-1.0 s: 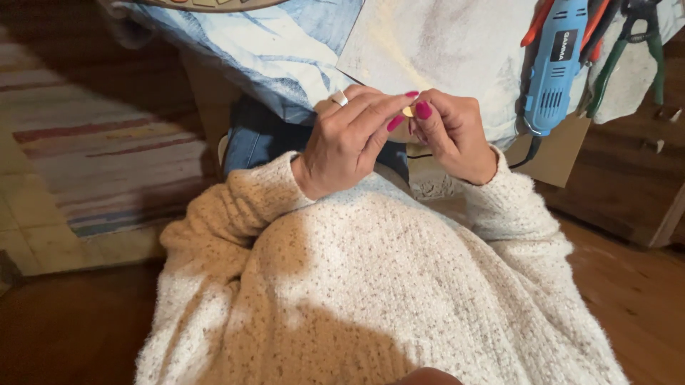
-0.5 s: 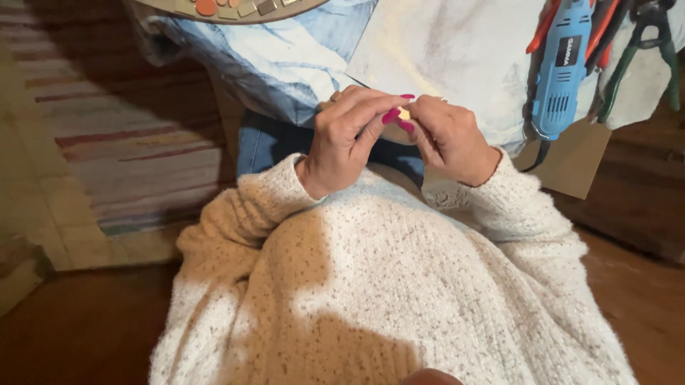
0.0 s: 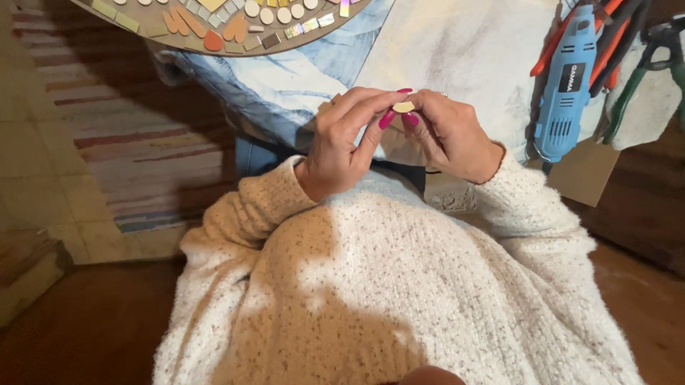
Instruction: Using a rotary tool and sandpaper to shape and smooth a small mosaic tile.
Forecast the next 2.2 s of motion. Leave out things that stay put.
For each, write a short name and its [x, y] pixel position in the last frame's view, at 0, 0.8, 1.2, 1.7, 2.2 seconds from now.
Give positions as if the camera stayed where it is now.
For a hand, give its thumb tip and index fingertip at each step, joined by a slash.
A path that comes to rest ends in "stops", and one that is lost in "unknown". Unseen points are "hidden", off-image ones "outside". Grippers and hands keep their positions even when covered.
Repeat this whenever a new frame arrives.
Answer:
small pale yellow mosaic tile: [404, 107] [425, 118] [429, 123] [430, 118] hidden
left hand: [388, 110]/[407, 94] [419, 138]/[437, 100] [422, 139]/[442, 106] [412, 142]/[426, 96] [395, 153]/[400, 113]
right hand: [406, 115]/[400, 112] [426, 126]/[423, 152] [427, 130]/[426, 156] [433, 120]/[427, 140] [400, 52]/[412, 59]

